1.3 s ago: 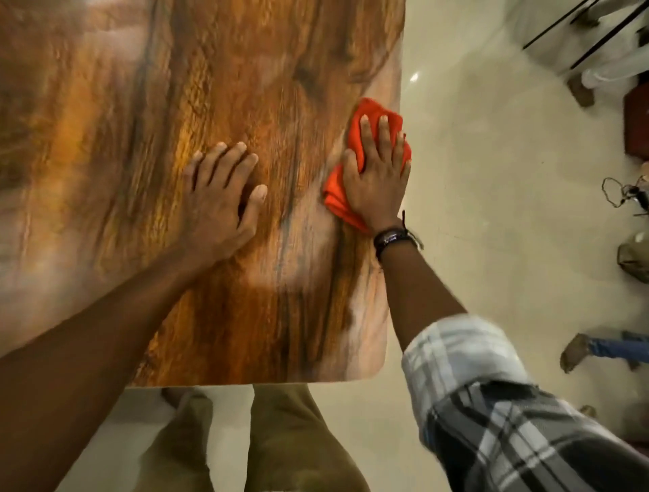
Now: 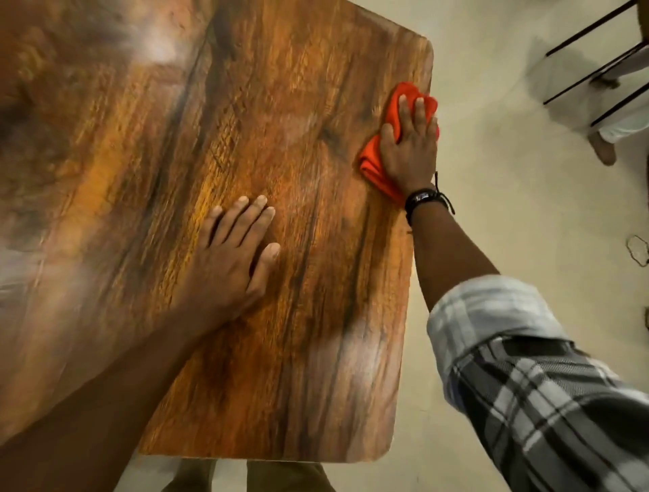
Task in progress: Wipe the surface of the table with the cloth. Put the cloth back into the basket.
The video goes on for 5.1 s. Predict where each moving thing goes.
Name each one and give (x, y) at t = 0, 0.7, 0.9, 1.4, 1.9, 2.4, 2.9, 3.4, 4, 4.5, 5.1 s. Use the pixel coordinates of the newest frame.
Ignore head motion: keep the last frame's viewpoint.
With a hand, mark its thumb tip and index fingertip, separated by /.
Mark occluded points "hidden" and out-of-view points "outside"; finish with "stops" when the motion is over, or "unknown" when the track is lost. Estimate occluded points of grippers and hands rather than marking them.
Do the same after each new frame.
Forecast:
red cloth: (400, 140) (231, 287) (192, 398) outside outside outside hidden hidden hidden hidden hidden
left hand: (270, 245)/(267, 209) (181, 274)/(167, 234) (94, 452)/(90, 386) outside unknown
right hand: (388, 127)/(408, 99) (197, 308)/(201, 256) (159, 422)/(159, 364) outside outside outside unknown

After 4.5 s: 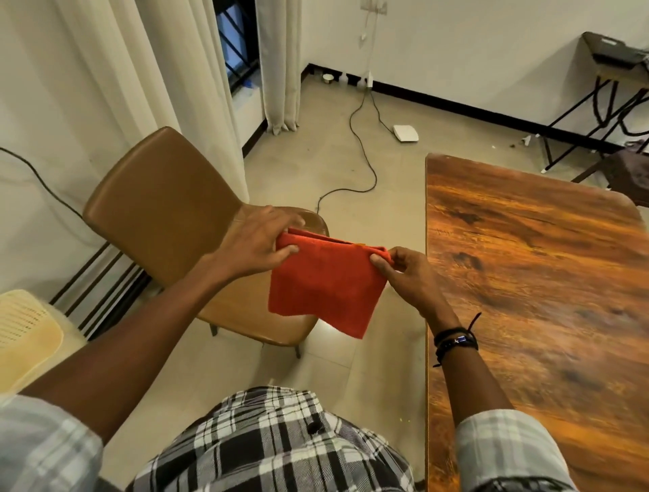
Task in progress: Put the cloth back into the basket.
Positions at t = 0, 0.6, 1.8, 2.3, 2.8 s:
red cloth: (328, 281) (277, 280) outside outside outside
left hand: (299, 250)/(301, 223) (243, 263)/(244, 253) outside outside outside
right hand: (373, 256)/(377, 263) (321, 260)/(319, 262) outside outside/(0, 296) (5, 294)/(5, 298)

